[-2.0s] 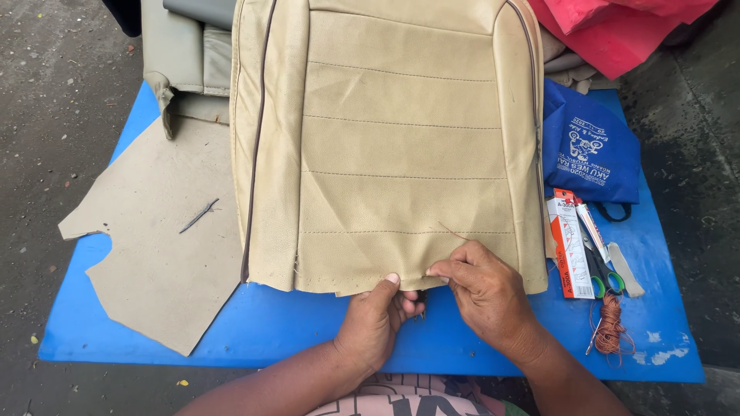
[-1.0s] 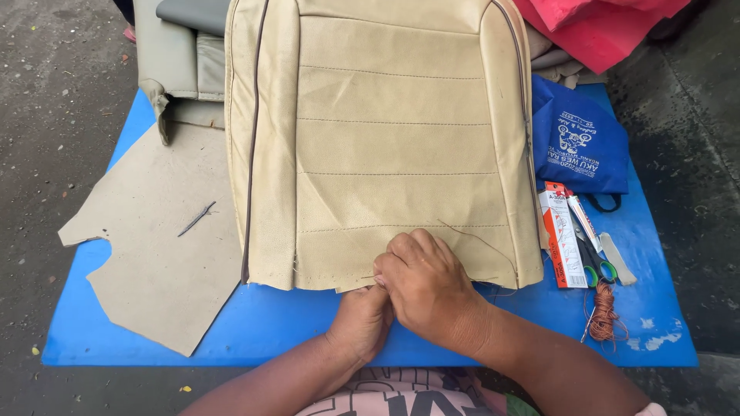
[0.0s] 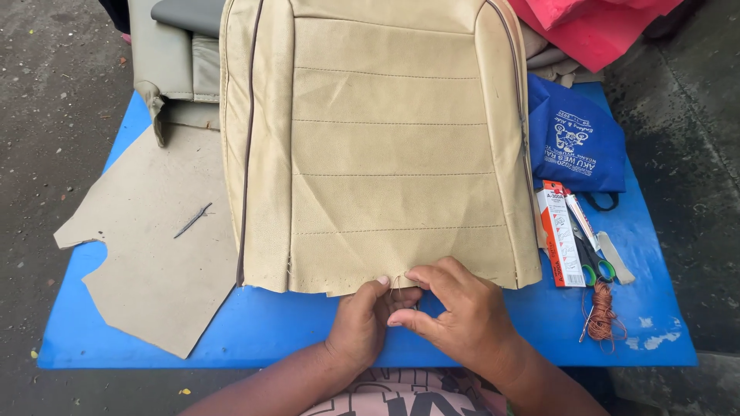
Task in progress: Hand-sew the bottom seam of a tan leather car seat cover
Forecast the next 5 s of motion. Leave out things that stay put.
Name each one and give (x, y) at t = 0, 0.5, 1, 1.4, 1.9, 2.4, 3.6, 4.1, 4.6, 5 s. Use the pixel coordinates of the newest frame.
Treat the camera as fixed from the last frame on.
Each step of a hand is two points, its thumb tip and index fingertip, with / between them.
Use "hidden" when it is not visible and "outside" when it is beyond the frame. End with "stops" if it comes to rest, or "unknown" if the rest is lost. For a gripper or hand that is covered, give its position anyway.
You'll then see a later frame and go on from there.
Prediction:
sewing needle with orange thread: (405, 275) (531, 267) (494, 252) (410, 280) (408, 278) (403, 276) (361, 270) (340, 286) (693, 287) (381, 278)
left hand: (387, 281)/(408, 285) (386, 277)/(397, 273) (406, 286)/(408, 294) (406, 283)/(411, 288) (406, 284)/(410, 288) (377, 280)/(391, 287) (383, 277)/(390, 286) (385, 281)/(386, 272) (378, 280)/(391, 273) (378, 280)/(391, 277)
right hand: (389, 320)/(411, 278) (534, 265)/(534, 266) (507, 285)/(492, 238) (432, 280)/(422, 279) (433, 278)/(419, 277) (416, 271)/(408, 272) (399, 271)/(397, 274) (359, 283)/(351, 277) (687, 262)/(680, 266) (373, 303)/(381, 276)

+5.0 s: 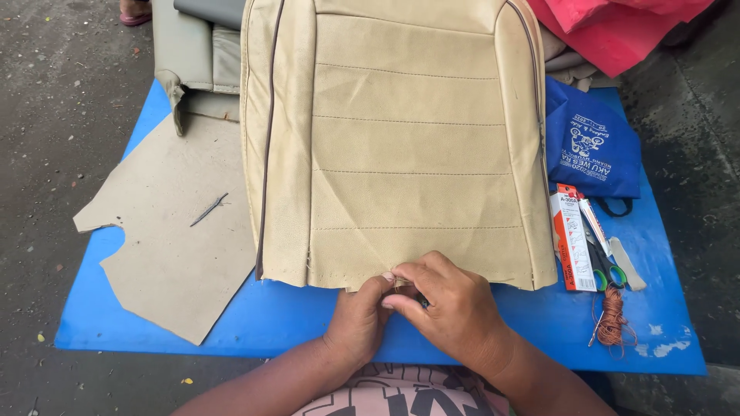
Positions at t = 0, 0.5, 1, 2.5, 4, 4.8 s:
sewing needle with orange thread: (395, 275) (700, 254) (409, 275) (401, 277) (352, 271) (665, 191)
left hand: (390, 277)/(404, 275) (389, 276)/(398, 280) (401, 281)/(410, 284) (382, 281)/(398, 288) (381, 279)/(391, 290) (378, 278)/(389, 278)
right hand: (387, 299)/(396, 273) (706, 243)/(691, 249) (437, 284)/(417, 270) (422, 273)/(405, 273) (400, 272)/(392, 269) (666, 206)/(654, 215)

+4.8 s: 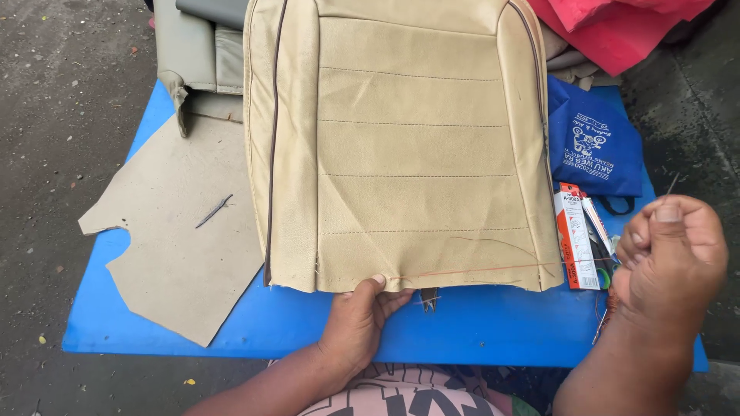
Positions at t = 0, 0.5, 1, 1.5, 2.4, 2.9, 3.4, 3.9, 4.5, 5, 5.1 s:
sewing needle with orange thread: (671, 190) (404, 276) (537, 251) (451, 273) (398, 281) (396, 279) (393, 278) (369, 282) (344, 272) (377, 268) (499, 216)
left hand: (384, 277)/(395, 277) (386, 276)/(407, 274) (383, 278)/(396, 269) (395, 286)/(401, 287) (395, 284)/(402, 287) (365, 282)/(383, 286) (366, 278)/(382, 284) (371, 284)/(379, 296) (375, 276)/(368, 305) (371, 289)/(366, 291) (367, 288)/(376, 263)
right hand: (672, 205)/(660, 214) (398, 308)/(409, 272) (547, 248)/(536, 250) (470, 284)/(446, 258) (430, 282)/(409, 281) (425, 279)/(399, 276) (408, 276)/(400, 276) (409, 280)/(393, 281) (358, 276)/(372, 277) (388, 274)/(395, 272) (504, 224)/(508, 222)

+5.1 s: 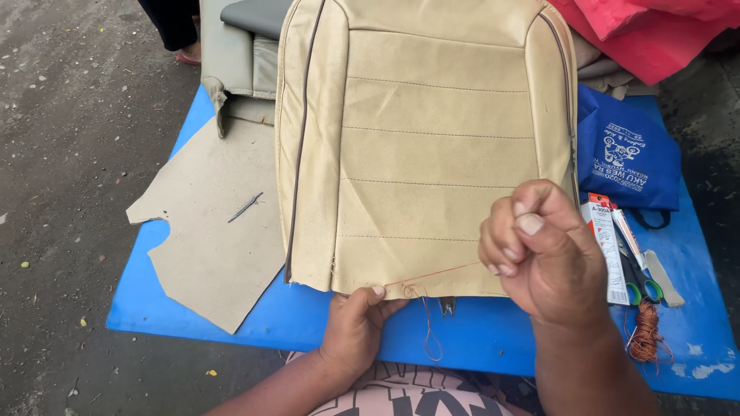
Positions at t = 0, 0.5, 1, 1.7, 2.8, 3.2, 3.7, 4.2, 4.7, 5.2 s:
sewing needle with orange thread: (515, 220) (514, 267) (410, 280) (462, 271) (394, 286) (384, 285) (391, 286) (382, 284) (365, 279) (291, 287)
left hand: (383, 287)/(393, 264) (384, 287)/(386, 252) (383, 283)/(395, 272) (396, 293)/(399, 293) (392, 291)/(395, 307) (384, 291)/(399, 298) (361, 282)/(376, 295) (369, 277)/(383, 290) (370, 278)/(377, 292) (369, 280)/(378, 276)
right hand: (519, 228)/(523, 225) (508, 277)/(518, 252) (415, 275)/(416, 275) (498, 292)/(466, 256) (428, 291)/(407, 286) (402, 289)/(404, 297) (414, 283)/(394, 281) (399, 283)/(386, 280) (396, 283)/(387, 271) (308, 282)/(307, 284)

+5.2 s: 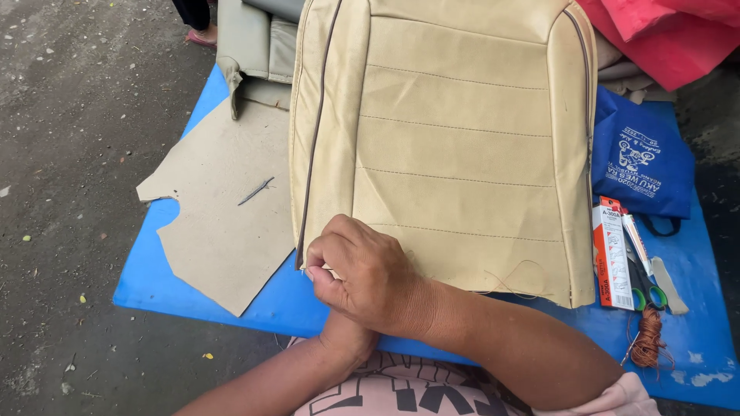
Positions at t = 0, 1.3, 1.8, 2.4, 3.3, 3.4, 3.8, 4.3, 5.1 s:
sewing needle with orange thread: (312, 270) (442, 279) (406, 292) (387, 292) (432, 272) (437, 270) (459, 260) (395, 280) (394, 279)
left hand: (384, 270)/(393, 266) (394, 276)/(399, 254) (384, 268)/(399, 267) (381, 271)/(401, 272) (375, 262)/(399, 253) (375, 265)/(401, 256) (399, 282)/(407, 293) (394, 285)/(402, 290) (364, 275)/(383, 288)
right hand: (329, 267)/(328, 269) (447, 274)/(449, 281) (379, 321)/(410, 300) (392, 296)/(395, 306) unknown

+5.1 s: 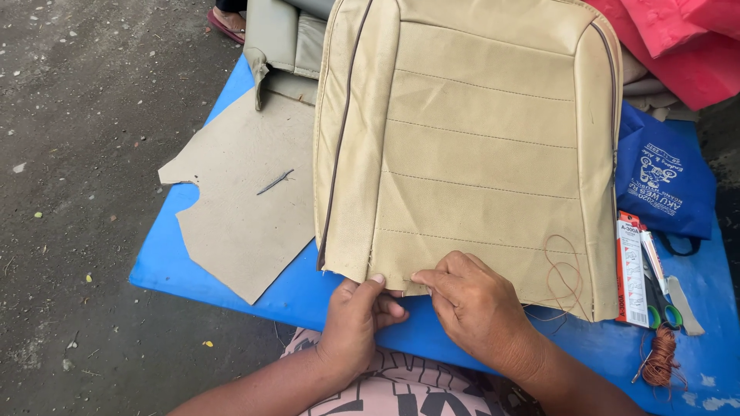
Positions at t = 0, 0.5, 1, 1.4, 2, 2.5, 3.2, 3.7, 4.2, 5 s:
sewing needle with orange thread: (410, 281) (407, 280) (376, 267) (406, 279) (365, 265) (648, 214) (492, 229) (509, 244) (400, 284) (395, 280)
left hand: (378, 275)/(396, 290) (381, 273)/(398, 288) (385, 276)/(395, 288) (381, 274)/(387, 282) (385, 276)/(374, 302) (378, 276)/(394, 263) (379, 273)/(392, 252) (399, 281)/(398, 265) (390, 285)/(386, 293) (363, 274)/(374, 287)
right hand: (437, 281)/(414, 276) (431, 279)/(414, 278) (402, 278)/(400, 280) (420, 281)/(421, 280) (378, 268)/(376, 268) (634, 222)/(635, 221) (496, 228)/(494, 230) (530, 264)/(513, 224) (435, 291)/(412, 284) (415, 283)/(403, 280)

